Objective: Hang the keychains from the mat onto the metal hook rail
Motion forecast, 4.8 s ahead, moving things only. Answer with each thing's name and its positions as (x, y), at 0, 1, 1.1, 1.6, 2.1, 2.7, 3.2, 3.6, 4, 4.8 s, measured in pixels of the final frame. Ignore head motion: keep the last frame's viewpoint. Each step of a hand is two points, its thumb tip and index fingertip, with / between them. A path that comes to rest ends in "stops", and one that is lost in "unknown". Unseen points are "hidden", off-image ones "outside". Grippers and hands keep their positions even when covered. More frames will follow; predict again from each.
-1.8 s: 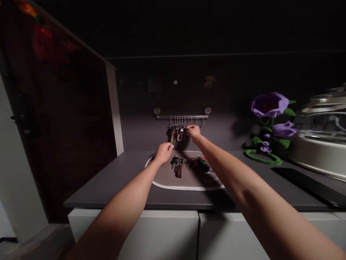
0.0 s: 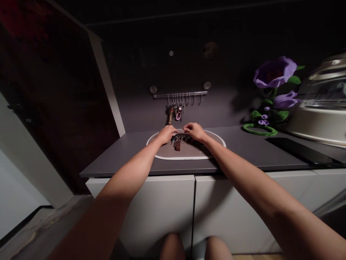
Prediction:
key bunch with brown leather fob: (177, 142) (176, 141) (176, 140) (176, 140) (178, 139) (178, 138) (181, 131) (182, 126) (188, 117) (187, 110)
small ring of metal keys: hidden hidden hidden hidden hidden hidden hidden hidden (188, 134) (190, 124)
left hand: (175, 134)/(179, 133) (173, 127)/(174, 129) (173, 126)/(174, 128) (172, 122)/(173, 123) (174, 122)/(175, 122) (174, 120)/(174, 120) (176, 121)/(175, 120) stops
right hand: (184, 129)/(183, 130) (183, 131)/(181, 132) (183, 131)/(181, 132) (180, 128)/(179, 128) (178, 126)/(178, 125) (179, 124)/(180, 126) (184, 118)/(183, 121) (185, 114)/(185, 117) (190, 102)/(190, 104) (188, 95)/(190, 100)

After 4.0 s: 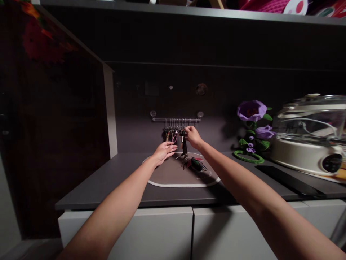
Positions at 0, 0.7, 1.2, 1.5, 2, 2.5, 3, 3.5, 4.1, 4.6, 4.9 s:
key bunch with brown leather fob: (184, 142) (183, 134) (180, 132) (177, 132) (176, 133) (179, 133) (178, 133) (179, 134) (181, 136) stops
small ring of metal keys: (183, 158) (184, 148) (182, 148) (180, 148) (178, 151) (180, 149) (179, 150) (181, 150) (182, 150) (183, 151) (184, 152)
right hand: (186, 127)/(186, 129) (183, 121)/(185, 125) (181, 119)/(183, 123) (180, 119)/(181, 123) (177, 121)/(178, 124) (181, 121)/(181, 123) (182, 120)/(182, 122) unknown

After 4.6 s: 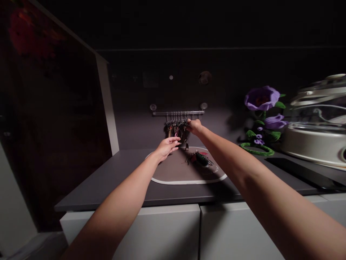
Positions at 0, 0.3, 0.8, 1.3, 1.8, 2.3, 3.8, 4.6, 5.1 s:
small ring of metal keys: (187, 146) (188, 147) (190, 148) (191, 148) (190, 147) (190, 147) (191, 145) (192, 142) (194, 135)
right hand: (187, 119)/(188, 120) (187, 121)/(188, 122) (188, 121)/(188, 122) (188, 121)/(187, 123) (187, 122)/(187, 124) (187, 129)/(190, 130) (189, 144)/(191, 142) (191, 140)/(191, 142) (194, 130)/(194, 131)

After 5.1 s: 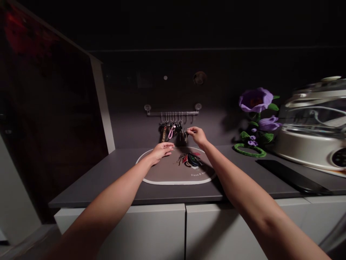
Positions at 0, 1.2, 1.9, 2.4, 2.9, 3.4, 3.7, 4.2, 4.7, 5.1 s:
small ring of metal keys: (185, 136) (186, 127) (186, 132) stops
black car key with braided strap: (192, 160) (192, 160) (192, 160) (192, 160) (192, 160) (192, 160) (192, 160) (189, 160) (187, 157) (186, 155)
left hand: (173, 148)/(174, 145) (173, 148)/(174, 145) (173, 147)/(174, 145) (172, 146)/(173, 144) (177, 146)/(177, 144) (184, 153)/(183, 154) (183, 155)/(183, 157) (181, 153)/(182, 154) (180, 147)/(180, 146) (182, 142)/(181, 142)
right hand: (187, 131)/(187, 131) (185, 118)/(186, 119) (186, 123)/(186, 123) (186, 125)/(188, 123) (191, 139)/(192, 138) (193, 149)/(191, 150) (192, 149)/(190, 150) (192, 149)/(190, 151) (190, 149)/(188, 150) (188, 146)/(186, 145)

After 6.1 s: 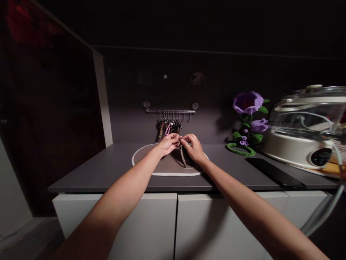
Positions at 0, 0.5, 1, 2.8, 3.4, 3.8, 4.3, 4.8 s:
black car key with braided strap: (181, 149) (181, 141) hidden (185, 132) stops
left hand: (181, 136)/(178, 136) (179, 134)/(178, 133) (177, 135)/(177, 135) (178, 138)/(178, 138) (180, 145)/(180, 145) stops
right hand: (183, 139)/(183, 141) (186, 128)/(186, 130) unknown

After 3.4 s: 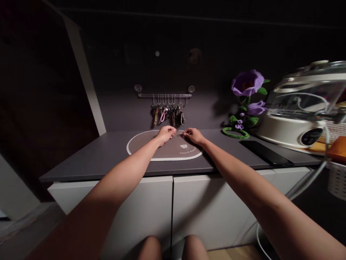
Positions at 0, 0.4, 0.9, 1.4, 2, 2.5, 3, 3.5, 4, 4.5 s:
key with red tag: (183, 134) (181, 135) (182, 133) (184, 130) (190, 109) (189, 104) (190, 109) (187, 108) stops
left hand: (176, 130)/(176, 131) (176, 132)/(176, 133) (176, 132)/(175, 133) (176, 131)/(177, 131) (176, 131)/(177, 132) (178, 132)/(178, 133) (178, 132)/(178, 133) (179, 132)/(171, 125) (165, 143)/(150, 116) (162, 150)/(146, 123)
right hand: (183, 134)/(183, 135) (182, 135)/(181, 136) (182, 132)/(182, 134) (184, 125)/(184, 128) (190, 106)/(192, 109) (191, 100)/(191, 101) (189, 106)/(189, 107) (188, 117)/(190, 115) (177, 136)/(191, 113) (179, 146)/(188, 121)

